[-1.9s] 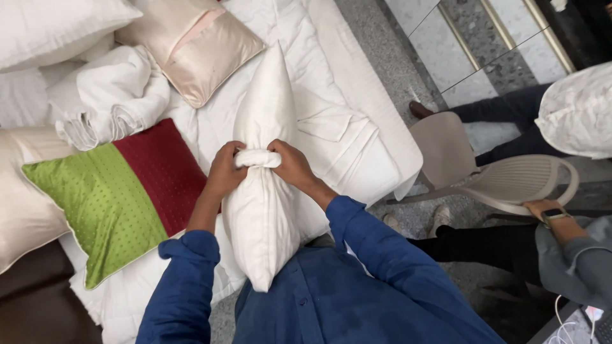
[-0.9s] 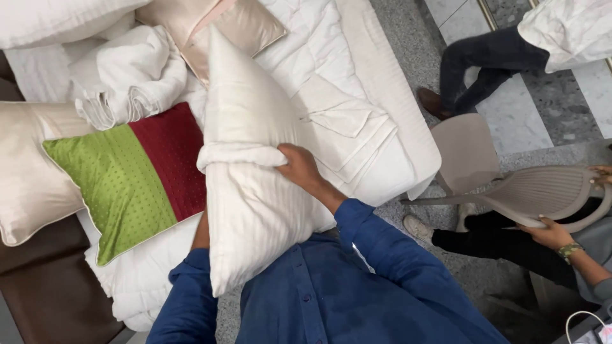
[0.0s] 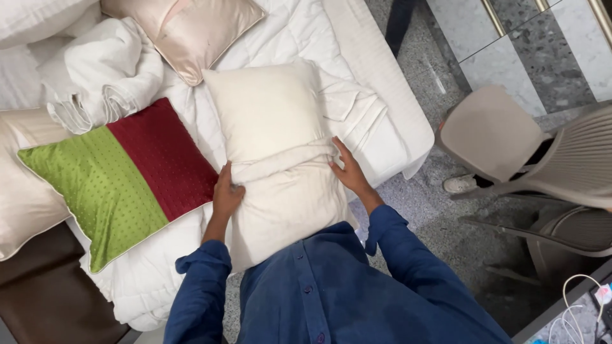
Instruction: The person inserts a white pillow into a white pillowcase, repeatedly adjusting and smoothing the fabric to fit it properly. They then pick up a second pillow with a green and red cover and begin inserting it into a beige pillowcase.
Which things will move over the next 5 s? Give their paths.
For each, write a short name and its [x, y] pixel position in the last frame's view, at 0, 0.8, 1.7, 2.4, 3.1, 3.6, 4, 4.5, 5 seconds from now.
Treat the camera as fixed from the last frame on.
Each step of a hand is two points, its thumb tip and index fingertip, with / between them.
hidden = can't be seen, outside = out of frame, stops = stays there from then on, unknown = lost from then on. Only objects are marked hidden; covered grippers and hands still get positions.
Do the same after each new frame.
plain white pillow: [279, 159] [275, 159] [293, 162] [294, 162] [292, 163] [290, 166] [290, 156] [300, 94] [231, 134]
white striped pillowcase: [287, 199] [285, 200] [309, 196] [305, 192] [305, 193] [307, 199] [307, 191] [319, 131] [257, 180]
left hand: [242, 186]/[228, 160] [238, 188]/[226, 181] [251, 203]/[247, 201] [255, 184]/[247, 174] [254, 177]/[247, 159] [268, 186]/[257, 176] [254, 192]/[251, 185] [277, 162]/[279, 157] [208, 169]/[190, 157]
right hand: [329, 162]/[334, 138] [319, 160]/[325, 140] [351, 154]/[352, 142] [340, 149]/[341, 138] [335, 143]/[332, 129] [332, 152]/[329, 142] [330, 143]/[330, 126] [308, 69]/[306, 41] [257, 151]/[244, 120]

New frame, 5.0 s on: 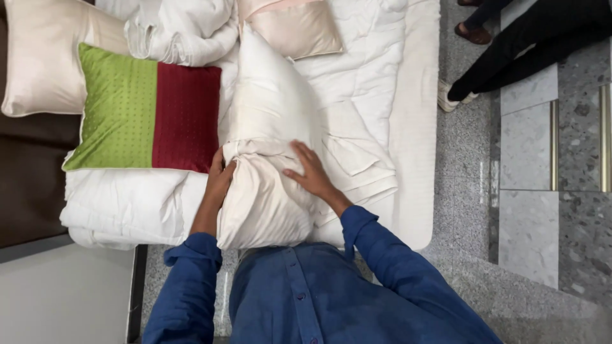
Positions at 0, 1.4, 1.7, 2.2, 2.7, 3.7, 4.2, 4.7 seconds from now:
plain white pillow: [272, 148] [249, 156] [255, 160] [248, 158] [255, 158] [266, 178] [274, 146] [267, 150]
white striped pillowcase: [268, 196] [242, 199] [245, 199] [240, 199] [244, 207] [261, 217] [267, 187] [254, 198]
left hand: [236, 163]/[228, 146] [205, 168]/[203, 159] [211, 172]/[208, 162] [207, 167]/[207, 161] [202, 180]/[200, 165] [220, 188]/[234, 190] [226, 155]/[224, 139] [216, 187]/[214, 183]
right hand: [282, 174]/[288, 144] [286, 185]/[300, 173] [289, 195]/[299, 186] [279, 187]/[285, 181] [298, 194]/[305, 190] [295, 183]/[298, 177] [316, 183]/[324, 176] [299, 203]/[311, 200]

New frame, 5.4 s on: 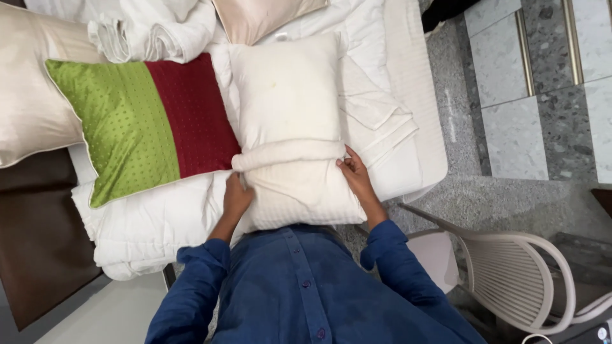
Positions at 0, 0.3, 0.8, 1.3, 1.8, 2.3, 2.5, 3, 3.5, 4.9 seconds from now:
plain white pillow: [291, 132] [293, 130] [296, 133] [298, 134] [310, 134] [306, 140] [310, 137] [309, 126] [301, 125] [275, 129]
white striped pillowcase: [296, 183] [301, 180] [308, 186] [309, 187] [327, 167] [318, 182] [332, 188] [330, 187] [323, 186] [290, 192]
left hand: [253, 186]/[239, 168] [265, 168]/[253, 141] [270, 180]/[256, 159] [279, 204]/[258, 208] [294, 170]/[291, 161] [283, 160]/[252, 139] [302, 175]/[279, 140] [305, 167]/[301, 160] [298, 169]/[290, 153] [255, 179]/[264, 175]
right hand: [336, 162]/[342, 146] [345, 160]/[352, 143] [343, 160]/[344, 137] [346, 152]/[348, 140] [355, 146]/[351, 135] [361, 163]/[365, 130] [342, 145]/[334, 120] [316, 165]/[315, 151] [322, 163]/[317, 139] [315, 164]/[307, 148]

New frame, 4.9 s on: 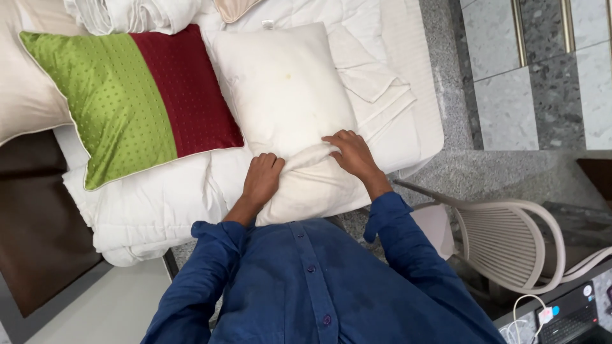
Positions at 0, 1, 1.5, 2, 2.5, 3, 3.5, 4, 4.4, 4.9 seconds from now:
plain white pillow: [292, 119] [303, 124] [309, 122] [305, 129] [323, 123] [379, 94] [327, 120] [303, 120] [306, 120] [303, 126]
white striped pillowcase: [308, 183] [319, 184] [325, 181] [325, 188] [343, 176] [393, 171] [335, 191] [323, 183] [323, 188] [318, 191]
left hand: [273, 171]/[281, 167] [267, 183]/[271, 168] [315, 177]/[317, 149] [310, 164]/[316, 156] [359, 161]/[358, 131] [359, 148]/[340, 120] [300, 181]/[299, 158] [275, 186]/[266, 174] [274, 191]/[268, 182] [281, 184]/[263, 164]
right hand: [332, 155]/[324, 138] [370, 159]/[370, 139] [362, 152]/[356, 140] [355, 169]/[350, 150] [356, 149]/[355, 132] [371, 129]/[368, 117] [347, 170]/[339, 157] [353, 162]/[347, 141] [353, 162]/[352, 149] [346, 166]/[350, 143]

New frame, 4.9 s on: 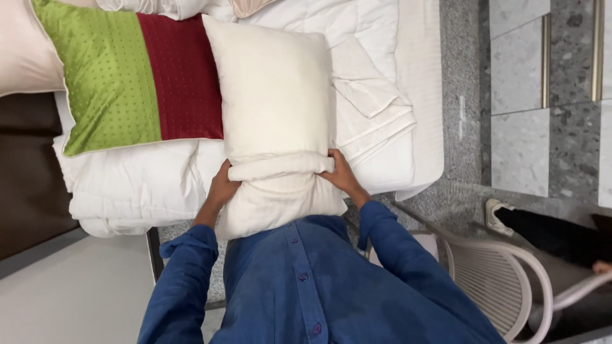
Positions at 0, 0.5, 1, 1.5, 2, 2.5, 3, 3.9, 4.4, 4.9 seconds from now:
plain white pillow: [277, 124] [269, 112] [260, 105] [254, 98] [255, 100] [250, 97] [250, 91] [248, 102] [250, 101] [261, 108]
white striped pillowcase: [282, 191] [267, 168] [255, 170] [244, 174] [249, 175] [247, 167] [256, 164] [250, 172] [253, 170] [268, 186]
left hand: [245, 177]/[232, 155] [227, 167]/[220, 132] [229, 160]/[225, 145] [218, 179]/[214, 143] [228, 170]/[226, 147] [231, 161]/[225, 155] [232, 181]/[233, 174] [230, 147]/[221, 142] [230, 139]/[222, 139] [245, 180]/[220, 148]
right hand: [315, 171]/[324, 149] [318, 157]/[320, 145] [286, 146]/[292, 132] [260, 165]/[264, 140] [253, 178]/[254, 158] [241, 170]/[247, 147] [248, 157]/[255, 148] [248, 186]/[238, 183] [255, 195]/[239, 195] [263, 203]/[267, 206]

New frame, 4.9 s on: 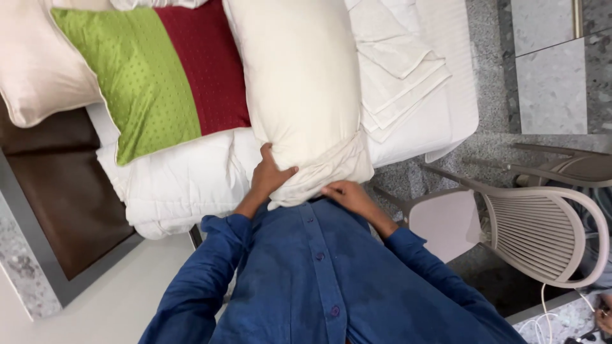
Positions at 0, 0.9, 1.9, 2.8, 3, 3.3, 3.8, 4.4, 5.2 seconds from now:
plain white pillow: [304, 94] [362, 68] [355, 57] [352, 63] [358, 60] [362, 56] [368, 59] [364, 60] [358, 75]
white striped pillowcase: [323, 172] [458, 88] [443, 71] [442, 73] [450, 69] [445, 63] [530, 41] outside outside
left hand: [299, 170]/[268, 142] [375, 99]/[367, 84] [360, 130]/[370, 101] [368, 134]/[382, 95] [369, 133]/[383, 95] [367, 133]/[385, 94] [348, 134]/[362, 97] [349, 144]/[355, 105] [362, 146]/[325, 130]
right hand: [322, 190]/[325, 192] [407, 144]/[421, 126] [409, 111]/[452, 86] [439, 106]/[445, 99] [447, 96]/[475, 80] [452, 87]/[450, 79] [573, 44]/[556, 34] outside [415, 92]/[422, 68]

